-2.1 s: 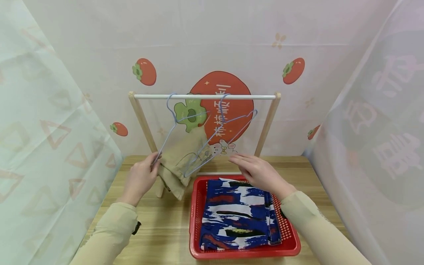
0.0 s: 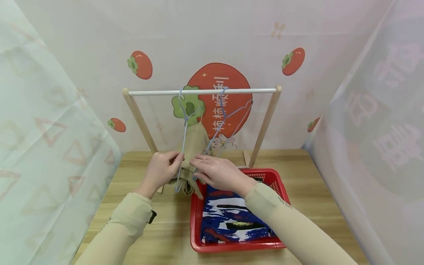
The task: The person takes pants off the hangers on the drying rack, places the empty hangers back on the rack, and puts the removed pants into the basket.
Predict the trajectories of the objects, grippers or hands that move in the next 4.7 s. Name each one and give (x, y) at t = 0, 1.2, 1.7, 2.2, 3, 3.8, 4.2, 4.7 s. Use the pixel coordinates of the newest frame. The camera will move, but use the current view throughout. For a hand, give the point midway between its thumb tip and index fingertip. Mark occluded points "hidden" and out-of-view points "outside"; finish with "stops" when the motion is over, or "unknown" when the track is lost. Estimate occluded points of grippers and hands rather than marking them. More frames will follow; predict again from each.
khaki pants: (193, 155) (195, 153) (196, 151) (195, 152) (191, 170) (195, 170) (196, 171) (199, 171)
blue wire hanger: (223, 131) (223, 131) (223, 131) (223, 131) (236, 130) (247, 130) stops
left hand: (179, 157) (184, 158) (185, 160) (188, 160) (181, 138) (163, 128) stops
right hand: (189, 170) (187, 181) (186, 181) (189, 177) (206, 167) (219, 156) (225, 149) (236, 146)

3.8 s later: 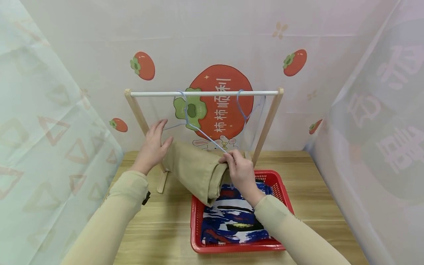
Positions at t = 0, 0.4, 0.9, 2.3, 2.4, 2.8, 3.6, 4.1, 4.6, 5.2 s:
khaki pants: (197, 170) (198, 171) (201, 171) (195, 188) (193, 188) (191, 185) (207, 168) (211, 170) (211, 170) (214, 168)
light blue wire hanger: (191, 136) (193, 134) (196, 133) (189, 144) (190, 144) (193, 146) (199, 129) (203, 129) (204, 131) (207, 140)
blue wire hanger: (248, 131) (250, 131) (250, 132) (261, 128) (263, 129) (269, 132) (271, 137) stops
left hand: (165, 128) (164, 128) (163, 128) (140, 163) (140, 163) (143, 164) (155, 156) (160, 158) (161, 157) (167, 160)
right hand: (221, 156) (226, 150) (237, 147) (241, 152) (241, 152) (251, 151) (204, 185) (206, 172) (213, 165) (228, 154)

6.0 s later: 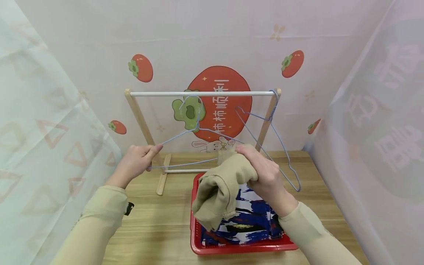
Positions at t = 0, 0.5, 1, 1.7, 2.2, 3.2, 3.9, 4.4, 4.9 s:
khaki pants: (221, 188) (222, 200) (220, 200) (220, 201) (219, 200) (222, 184) (226, 170) (230, 156) (234, 157)
light blue wire hanger: (199, 143) (196, 125) (196, 120) (190, 140) (191, 136) stops
left hand: (154, 154) (150, 144) (151, 140) (152, 147) (159, 156) (205, 195) (190, 161) (193, 140) (200, 140)
right hand: (238, 156) (239, 168) (236, 169) (237, 170) (237, 171) (242, 165) (251, 153) (260, 144) (260, 150)

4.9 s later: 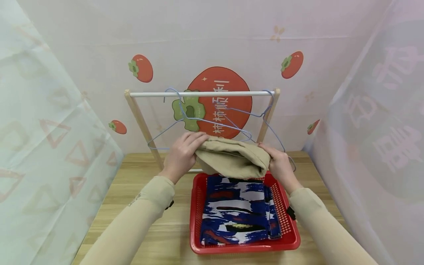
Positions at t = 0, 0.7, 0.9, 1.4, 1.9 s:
khaki pants: (233, 158) (233, 181) (236, 183) (239, 195) (237, 203)
left hand: (198, 140) (200, 168) (204, 176) (212, 209) (211, 222)
right hand: (259, 150) (249, 181) (253, 187) (264, 205) (261, 218)

